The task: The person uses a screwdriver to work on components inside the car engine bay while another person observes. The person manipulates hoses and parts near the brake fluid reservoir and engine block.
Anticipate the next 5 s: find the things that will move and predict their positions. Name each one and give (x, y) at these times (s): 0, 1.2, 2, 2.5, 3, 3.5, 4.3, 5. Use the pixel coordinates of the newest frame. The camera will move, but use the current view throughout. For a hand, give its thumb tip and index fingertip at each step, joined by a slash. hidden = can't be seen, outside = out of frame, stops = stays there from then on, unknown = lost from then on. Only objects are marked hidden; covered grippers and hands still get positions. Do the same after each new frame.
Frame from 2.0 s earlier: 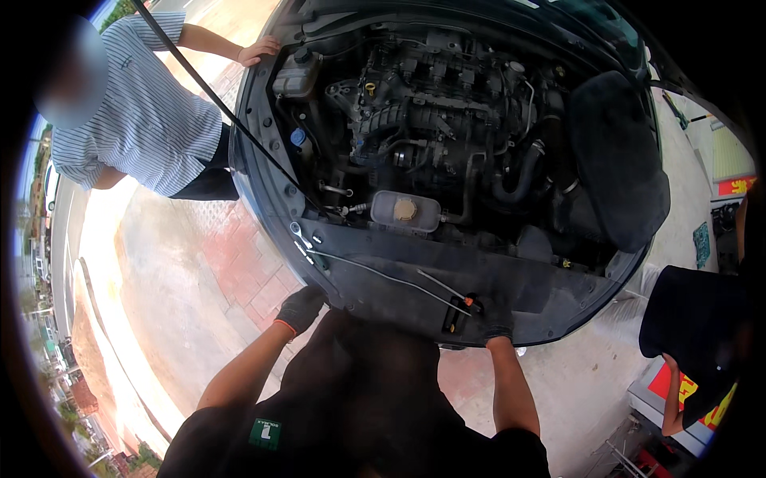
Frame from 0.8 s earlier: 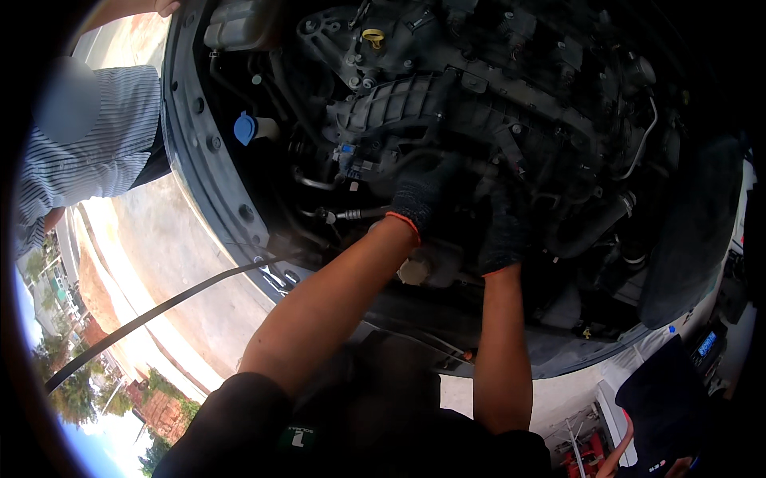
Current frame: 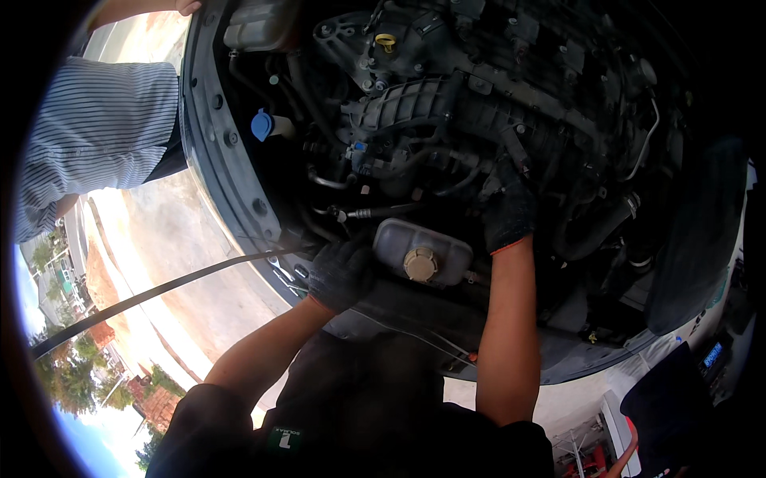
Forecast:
left hand: (368, 265)/(370, 249) (371, 258)/(371, 241) (388, 139)/(385, 138) (381, 137)/(392, 144) (365, 141)/(376, 150) (367, 144)/(379, 150) (361, 132)/(377, 140) (371, 156)/(372, 151)
right hand: (503, 162)/(501, 150) (450, 356)/(453, 345) (430, 408)/(433, 401) (371, 162)/(372, 153) (360, 148)/(355, 143) (343, 177)/(353, 157) (377, 140)/(362, 132) (370, 155)/(372, 139)

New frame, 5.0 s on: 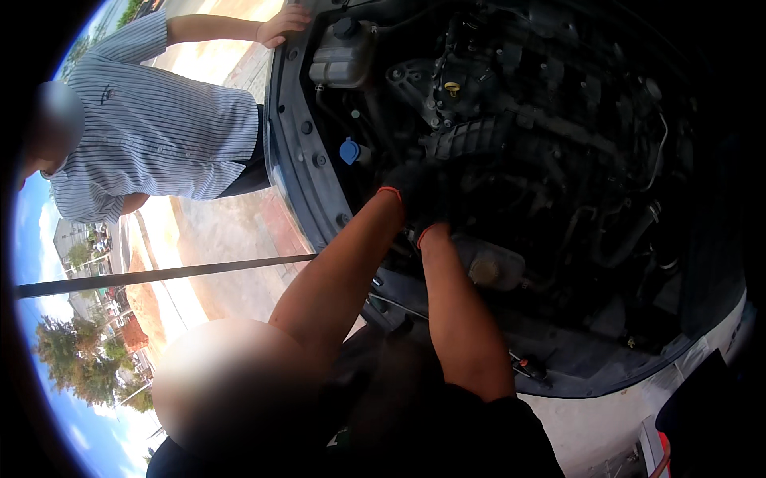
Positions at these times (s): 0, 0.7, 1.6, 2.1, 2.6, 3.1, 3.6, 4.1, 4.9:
screwdriver with orange and black handle: (521, 361) (521, 361) (521, 361) (521, 361) (515, 345) (427, 163) (421, 182) (416, 160) (405, 177)
left hand: (435, 182)/(435, 178) (435, 173)/(431, 167) (451, 233)/(461, 218) (371, 301)/(372, 293) (367, 301)/(370, 292) (391, 186)/(390, 155) (445, 189)/(437, 187) (423, 173)/(415, 159) (390, 214)/(387, 190)
right hand: (428, 184)/(430, 170) (411, 185)/(417, 170) (468, 225)/(470, 214) (503, 360)/(511, 355) (528, 349)/(535, 341) (423, 158)/(426, 154) (434, 183)/(442, 178) (418, 160)/(428, 162) (419, 168)/(409, 170)

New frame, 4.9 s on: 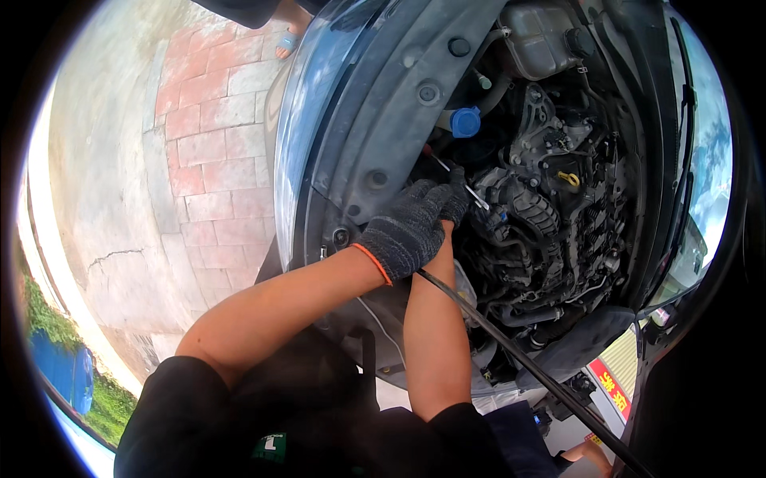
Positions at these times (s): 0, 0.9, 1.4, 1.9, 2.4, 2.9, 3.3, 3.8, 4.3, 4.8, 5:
screwdriver with orange and black handle: (452, 174) (482, 246) (497, 276) (498, 242) (490, 249) (474, 236) (480, 255) (491, 248) (478, 241) (472, 235) (483, 249)
left hand: (443, 220)/(453, 191) (447, 223)/(453, 217) (501, 209)/(485, 198) (491, 194)/(475, 189) (485, 185)/(469, 178) (474, 180)/(461, 164) (490, 194)/(475, 188) (490, 190)/(475, 185) (485, 204)/(472, 198) (486, 189)/(476, 182) (490, 198)/(477, 194)
right hand: (452, 166)/(440, 156) (482, 250)/(486, 231) (486, 289)/(486, 282) (481, 237)/(470, 236) (482, 243)/(465, 240) (467, 239)/(453, 237) (465, 255)/(454, 254) (469, 256)/(462, 257) (457, 256)/(452, 253) (455, 248)/(451, 236) (462, 260)/(458, 254)

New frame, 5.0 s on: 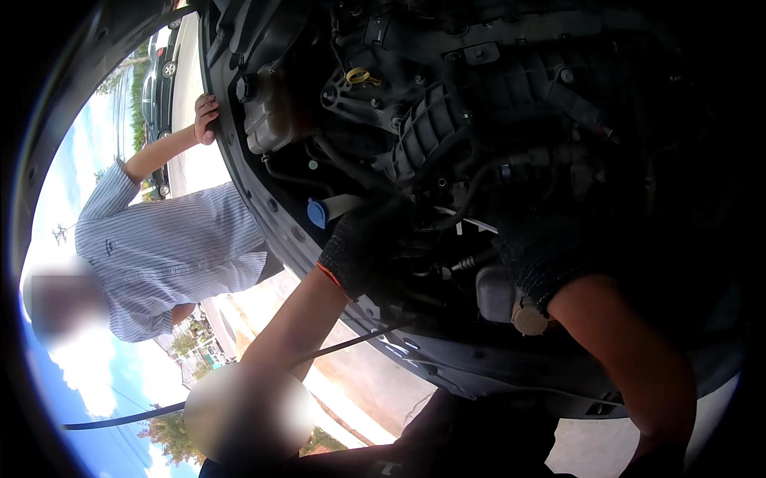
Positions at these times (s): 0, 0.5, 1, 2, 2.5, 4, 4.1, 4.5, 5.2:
screwdriver with orange and black handle: (485, 226) (520, 296) (503, 327) (472, 373) (421, 363) stops
left hand: (398, 201)/(418, 197) (417, 193)/(437, 191) (425, 181)/(448, 176) (448, 210)/(462, 200) (441, 204)/(437, 185) (439, 168)/(441, 168) (442, 170)/(446, 170) (445, 189)/(458, 180) (447, 199)/(448, 191)
right hand: (509, 250)/(515, 240) (519, 328)/(527, 321) (486, 393)/(500, 374) (421, 341)/(427, 329) (446, 251)/(450, 235) (413, 163)/(419, 193) (417, 164)/(422, 194) (443, 170)/(429, 194) (426, 176)/(428, 200)

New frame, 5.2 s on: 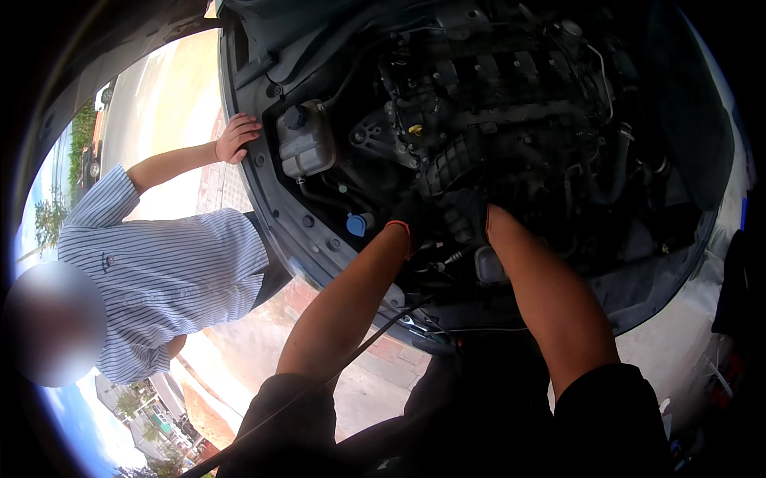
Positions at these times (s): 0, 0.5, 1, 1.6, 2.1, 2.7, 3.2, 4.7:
left hand: (437, 212)/(433, 207) (429, 218)/(426, 205) (439, 221)/(438, 201) (439, 230)/(439, 209) (450, 221)/(443, 207) (445, 219)/(437, 202) (447, 221)/(437, 205) (431, 221)/(425, 205)
right hand: (437, 192)/(441, 207) (419, 190)/(422, 214) (441, 221)/(436, 214) (447, 217)/(448, 213) (463, 239)/(461, 219) (460, 219)/(454, 210) (457, 222)/(455, 211) (451, 216)/(445, 209)

